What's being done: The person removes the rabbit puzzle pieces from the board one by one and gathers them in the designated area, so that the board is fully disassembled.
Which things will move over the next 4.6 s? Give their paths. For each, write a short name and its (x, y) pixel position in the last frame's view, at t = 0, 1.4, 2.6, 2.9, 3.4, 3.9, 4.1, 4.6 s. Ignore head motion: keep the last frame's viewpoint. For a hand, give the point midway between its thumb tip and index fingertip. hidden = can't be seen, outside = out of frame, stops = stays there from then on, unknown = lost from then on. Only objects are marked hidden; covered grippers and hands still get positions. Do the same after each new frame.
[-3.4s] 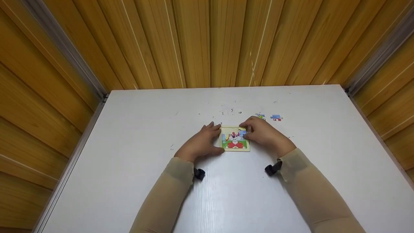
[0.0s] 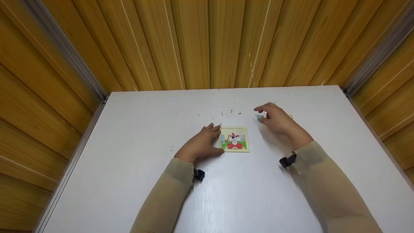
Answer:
puzzle piece with yellow rabbit ear: (225, 138) (225, 138) (225, 137) (225, 137) (226, 137) (226, 136) (230, 132) (253, 125)
right hand: (260, 117) (232, 140) (232, 140) (231, 141) (231, 141) (232, 139) (236, 135) (259, 128)

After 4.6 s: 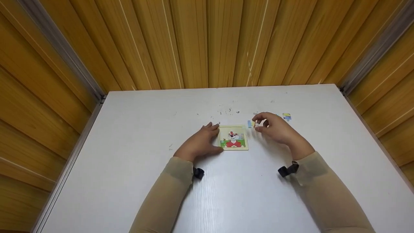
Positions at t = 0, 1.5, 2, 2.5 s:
puzzle piece with yellow rabbit ear: (252, 124) (261, 129) stops
right hand: (257, 127) (267, 130) (266, 130) (261, 127)

